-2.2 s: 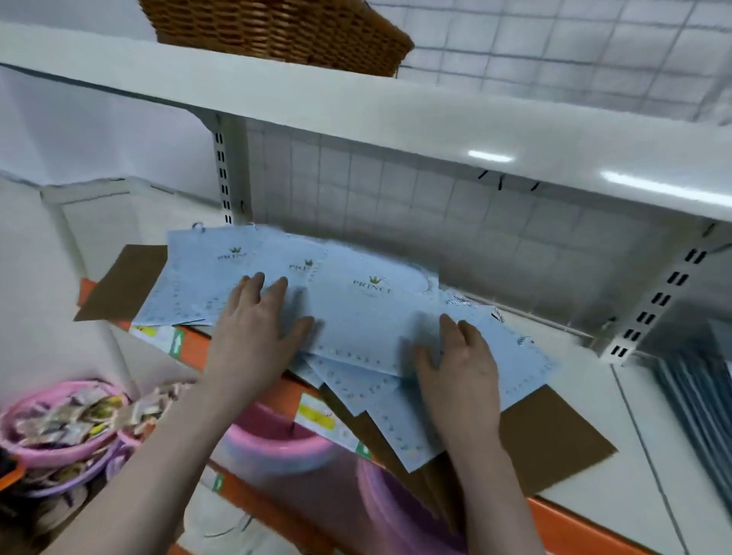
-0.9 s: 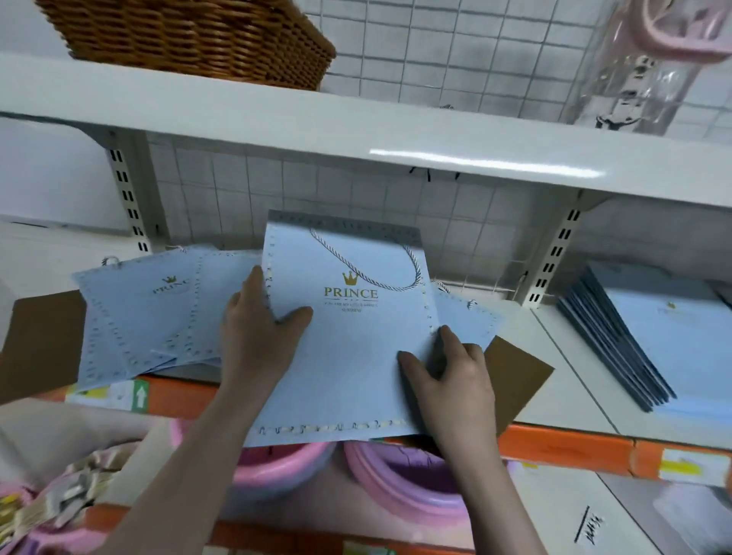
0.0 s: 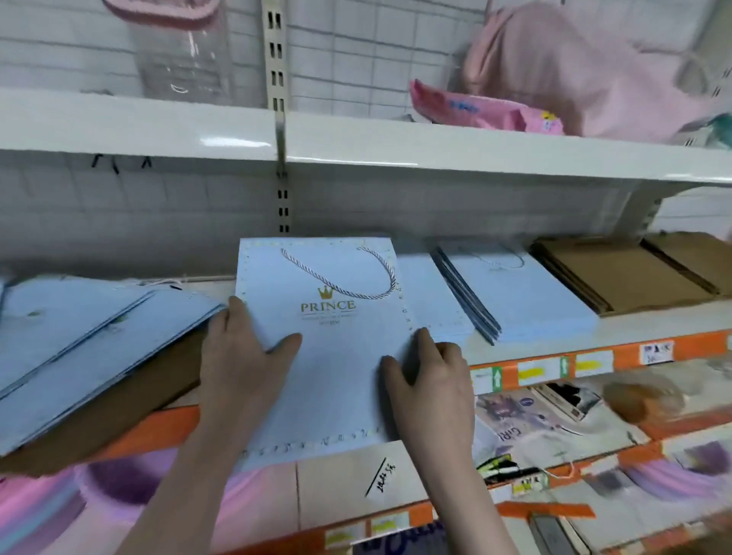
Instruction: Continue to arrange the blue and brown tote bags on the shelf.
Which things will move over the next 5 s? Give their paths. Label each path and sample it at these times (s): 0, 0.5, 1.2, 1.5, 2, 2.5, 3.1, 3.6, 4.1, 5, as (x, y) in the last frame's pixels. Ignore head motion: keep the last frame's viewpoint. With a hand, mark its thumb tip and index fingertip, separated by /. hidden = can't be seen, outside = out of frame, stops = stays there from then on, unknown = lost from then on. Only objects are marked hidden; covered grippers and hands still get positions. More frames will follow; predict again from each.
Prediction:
blue PRINCE paper bag: (324, 343) (435, 312) (521, 274) (528, 288) (515, 288) (507, 290) (515, 285) (521, 286) stops
left hand: (294, 334)/(242, 301) (409, 294)/(369, 260) (500, 268)/(470, 251) (510, 285)/(497, 282) (491, 282)/(465, 279) (489, 283)/(462, 278) (502, 274)/(469, 259) (492, 303)/(460, 275) (395, 395)/(344, 371) outside
right hand: (392, 351)/(416, 338) (491, 320)/(510, 309) (570, 277)/(581, 272) (569, 287)/(575, 277) (556, 280)/(559, 268) (541, 302)/(551, 295) (548, 297)/(559, 286) (536, 301)/(536, 282) (457, 370)/(460, 336) (89, 422)/(114, 380)

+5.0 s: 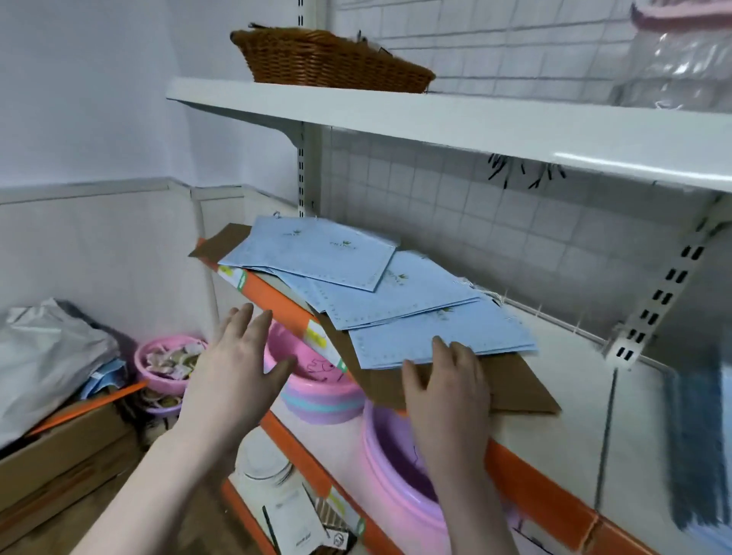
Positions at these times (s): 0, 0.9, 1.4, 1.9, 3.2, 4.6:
blue PRINCE paper bag: (315, 252) (330, 259) (333, 260) (324, 260) outside outside
left hand: (295, 345)/(271, 295) (320, 241)/(311, 236) (315, 236)/(308, 220) (307, 230)/(307, 220) outside/(688, 393) outside
right hand: (401, 376)/(428, 356) (345, 260)/(376, 261) (348, 265)/(377, 271) (334, 264)/(373, 268) outside outside

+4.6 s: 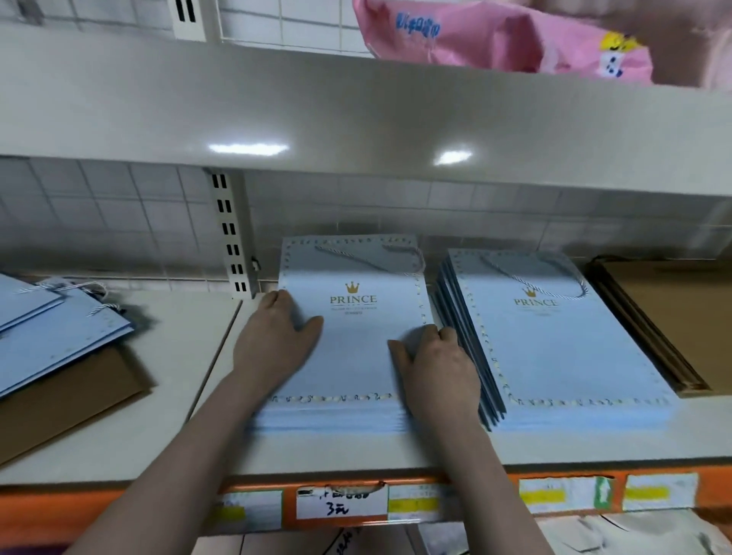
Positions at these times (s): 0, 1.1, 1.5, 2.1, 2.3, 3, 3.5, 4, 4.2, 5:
blue PRINCE paper bag: (23, 300) (23, 300) (23, 300) (23, 300) (23, 300) outside outside outside outside (419, 494)
left hand: (316, 313)/(291, 319) (249, 401)/(196, 359) (35, 506)/outside outside outside outside outside outside outside (367, 428)/(330, 363)
right hand: (392, 330)/(425, 325) (387, 413)/(406, 384) (242, 493)/(280, 421) outside outside outside outside outside outside outside

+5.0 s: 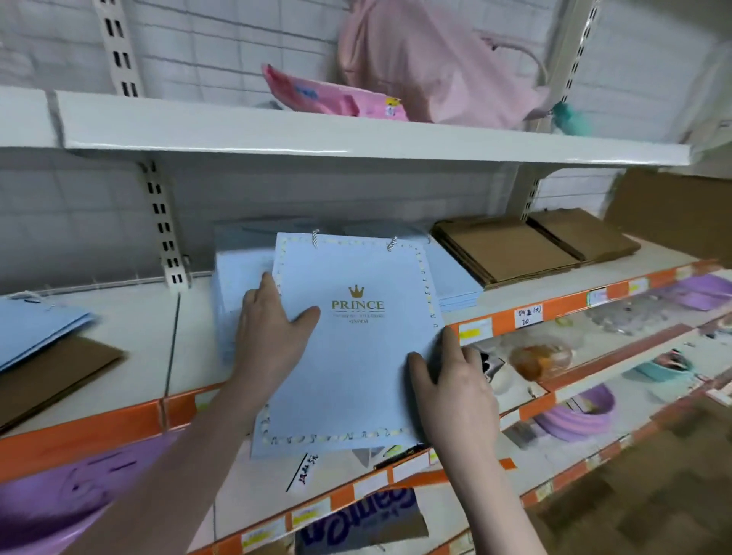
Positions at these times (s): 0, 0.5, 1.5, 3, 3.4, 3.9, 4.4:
blue PRINCE paper bag: (349, 341) (406, 266) (407, 267) (415, 261) stops
left hand: (314, 303)/(284, 279) (382, 245)/(358, 236) (388, 260)/(361, 260) (309, 378)/(247, 390) outside outside outside
right hand: (418, 346)/(447, 320) (452, 266)/(463, 267) (443, 258)/(448, 261) (363, 353)/(369, 324) (134, 488)/(156, 421) outside outside

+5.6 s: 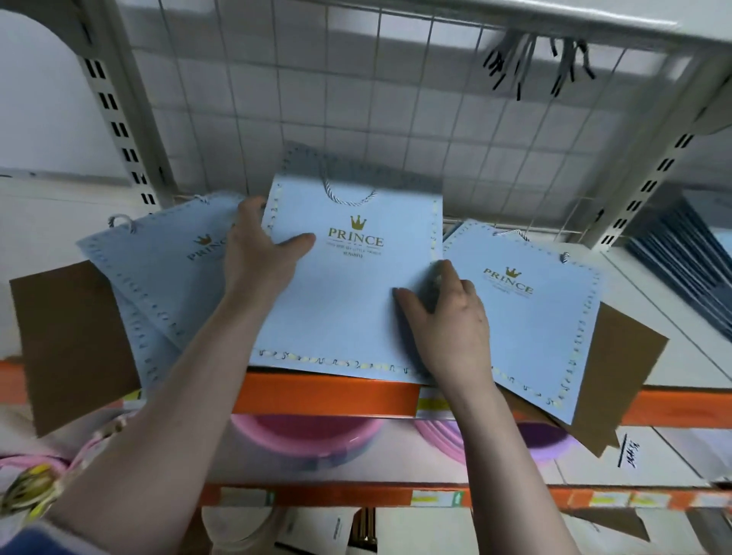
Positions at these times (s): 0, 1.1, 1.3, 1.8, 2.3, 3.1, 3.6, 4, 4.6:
blue PRINCE paper bag: (349, 269) outside outside outside outside (709, 277) outside outside outside
left hand: (320, 234)/(283, 207) outside/(695, 278) outside outside outside/(711, 234) outside/(702, 258) outside outside outside/(702, 388)
right hand: (398, 288)/(432, 268) outside outside outside outside outside outside outside outside

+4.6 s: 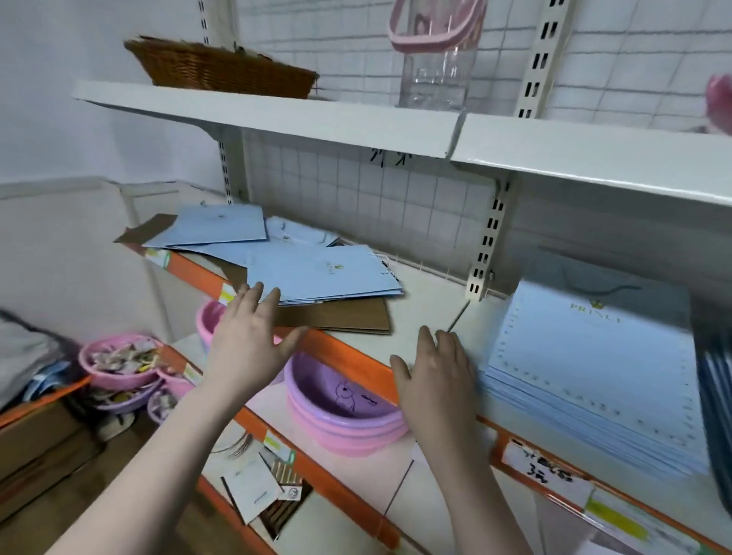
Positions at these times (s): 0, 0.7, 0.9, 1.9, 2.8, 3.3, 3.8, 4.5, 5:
blue PRINCE paper bag: (320, 272) (320, 272) (309, 276) (304, 273) (297, 323) (465, 417) outside outside outside
left hand: (305, 324)/(274, 286) (245, 280)/(237, 262) (262, 272)/(254, 257) (266, 269)/(234, 265) (222, 338)/(210, 306) (386, 450)/(352, 390) outside outside outside
right hand: (394, 370)/(424, 344) (306, 283)/(341, 271) (318, 288)/(342, 275) (330, 274)/(360, 265) (334, 302)/(359, 296) (544, 422)/(602, 408) outside outside outside

